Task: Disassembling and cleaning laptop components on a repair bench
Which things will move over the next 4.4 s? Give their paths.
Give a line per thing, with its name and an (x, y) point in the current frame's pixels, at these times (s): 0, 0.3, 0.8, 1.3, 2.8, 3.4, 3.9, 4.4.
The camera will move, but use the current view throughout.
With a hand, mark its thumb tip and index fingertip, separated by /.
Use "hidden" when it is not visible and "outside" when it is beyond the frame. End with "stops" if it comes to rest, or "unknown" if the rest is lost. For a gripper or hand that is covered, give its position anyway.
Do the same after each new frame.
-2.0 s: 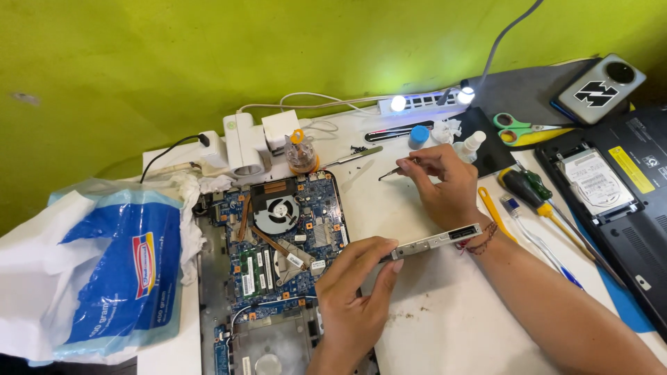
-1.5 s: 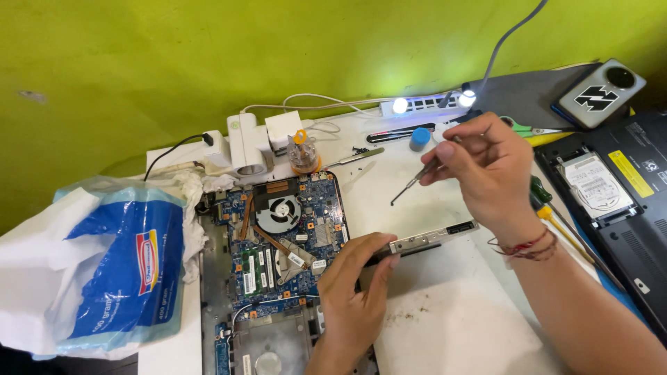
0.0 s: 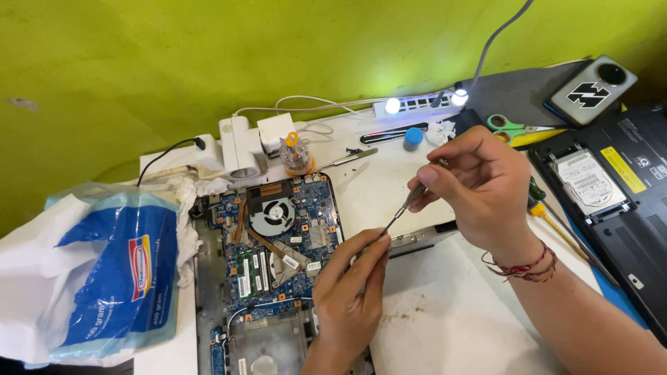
silver optical drive: (412, 242) (411, 241) (417, 233) (429, 244) (428, 243) (427, 243) (411, 240) (406, 239)
small metal precision screwdriver: (414, 197) (414, 195) (457, 183) (438, 193) (442, 218) (433, 225) (422, 222) (422, 216)
left hand: (381, 253)/(386, 238) (379, 255)/(394, 242) (392, 257)/(391, 235) (411, 266)/(400, 253) (405, 255)/(401, 258) (405, 255)/(401, 258) (393, 249)/(393, 231) (393, 249)/(392, 232)
right hand: (422, 171)/(434, 165) (425, 166)/(435, 162) (473, 158)/(487, 147) (465, 153)/(466, 152) (462, 186)/(468, 181) (448, 200)/(457, 184) (428, 206)/(432, 190) (415, 217)/(437, 205)

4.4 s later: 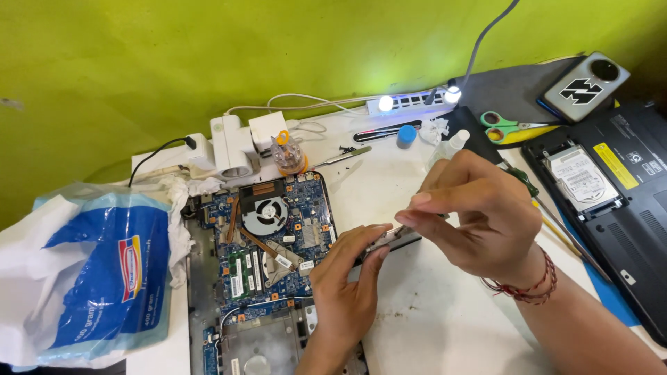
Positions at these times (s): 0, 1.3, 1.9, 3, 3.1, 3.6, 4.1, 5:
small metal precision screwdriver: (411, 213) (409, 211) (405, 211) (435, 151) (413, 174) (405, 176) (411, 192) (411, 192)
left hand: (383, 246)/(383, 230) (383, 248)/(384, 230) (382, 248)/(384, 231) (380, 252)/(385, 232) (381, 252)/(382, 231) (378, 251)/(378, 237) (379, 252)/(371, 235) (365, 241)/(338, 212)
right hand: (404, 213)/(424, 201) (398, 216)/(427, 202) (404, 217)/(402, 194) (418, 154)/(415, 142) (403, 179)/(401, 172) (416, 173)/(399, 162) (382, 250)/(376, 238) (388, 202)/(389, 191)

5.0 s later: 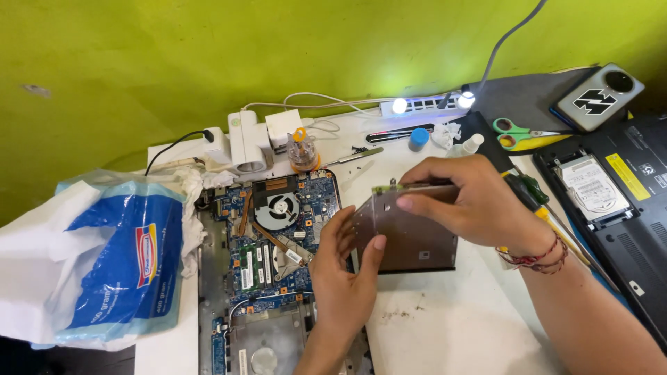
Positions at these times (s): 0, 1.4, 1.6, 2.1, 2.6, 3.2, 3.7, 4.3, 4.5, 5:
silver optical drive: (406, 231) (254, 312) (237, 327) (218, 365) (221, 363) (214, 350) (211, 321) (229, 344) (236, 322) (246, 261)
open laptop chassis with blue motherboard: (274, 271) (288, 288) (286, 303) (281, 302) (289, 310) (294, 313) (319, 314) (328, 314) (331, 314) (341, 306)
left hand: (378, 239)/(351, 209) (212, 343)/(214, 334) (196, 359)/(200, 350) outside outside outside (160, 356)/(167, 345) outside/(181, 374) (186, 351)/(191, 339) (196, 275)/(205, 265)
right hand: (402, 202)/(403, 190) (345, 182)/(329, 175) (321, 191)/(315, 176) (310, 192)/(306, 174) (330, 200)/(328, 183) (339, 210)/(351, 185) (385, 213)/(388, 212) (374, 203)/(357, 186) (385, 204)/(358, 186) (393, 230)/(386, 182)

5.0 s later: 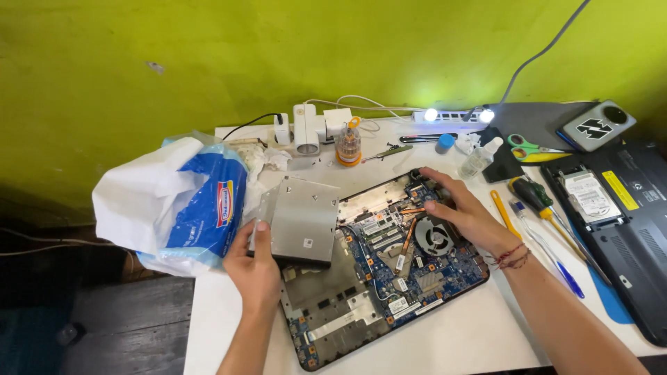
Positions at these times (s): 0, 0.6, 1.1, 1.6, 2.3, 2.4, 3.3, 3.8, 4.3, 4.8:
silver optical drive: (298, 222) (306, 188) (306, 187) (305, 199) (309, 196) (308, 193) (311, 232) (312, 231) (320, 222) (319, 222)
open laptop chassis with blue motherboard: (377, 265) (383, 242) (383, 242) (384, 241) (385, 238) stops
left hand: (260, 225)/(263, 222) (271, 186)/(272, 182) (267, 182)/(270, 179) (262, 196)/(269, 197) (265, 189)/(270, 191) (264, 187)/(269, 188) (265, 195)/(271, 204) (285, 185)/(285, 193) (296, 179)/(294, 186) (294, 179)/(293, 185)
right hand: (427, 204)/(420, 170) (430, 193)/(433, 161) (425, 193)/(425, 164) (422, 194)/(424, 168) (443, 182)/(433, 166) (447, 183)/(433, 166) (450, 183)/(437, 157) (449, 182)/(437, 157) (448, 181)/(438, 157) (443, 183)/(438, 158)

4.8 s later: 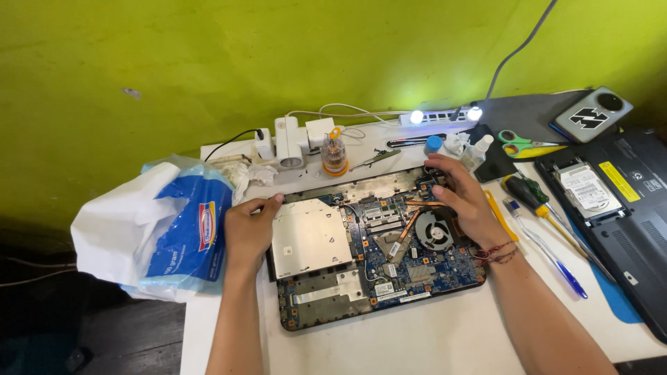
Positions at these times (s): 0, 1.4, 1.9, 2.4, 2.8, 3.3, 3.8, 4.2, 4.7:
left hand: (281, 195)/(280, 201) (270, 214)/(269, 226) (265, 218)/(269, 210) (268, 220)/(267, 221) (266, 222)/(265, 220) (262, 224)/(263, 224) (251, 214)/(255, 193) (242, 221)/(259, 184) (239, 214)/(253, 180)

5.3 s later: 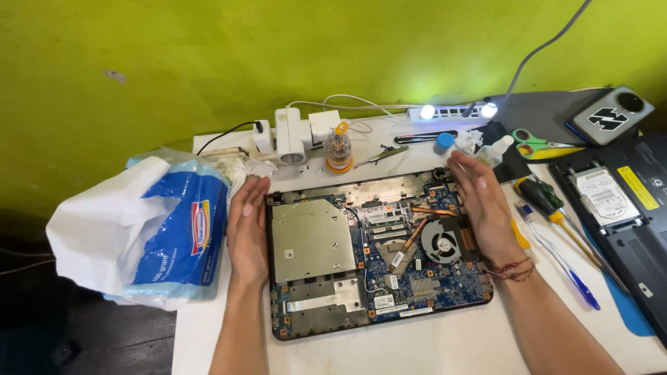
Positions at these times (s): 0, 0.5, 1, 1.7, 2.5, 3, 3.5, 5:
left hand: (248, 206)/(253, 177) (256, 205)/(256, 180) (264, 207)/(262, 181) (277, 209)/(288, 201) (271, 211)/(289, 201) (267, 212)/(286, 200) (271, 208)/(285, 198) (284, 220)/(293, 208)
right hand: (482, 178)/(461, 157) (463, 186)/(454, 154) (469, 188)/(457, 154) (454, 193)/(452, 161) (422, 201)/(418, 192) (357, 248)/(355, 221) (365, 281)/(362, 227) (371, 283)/(361, 228)

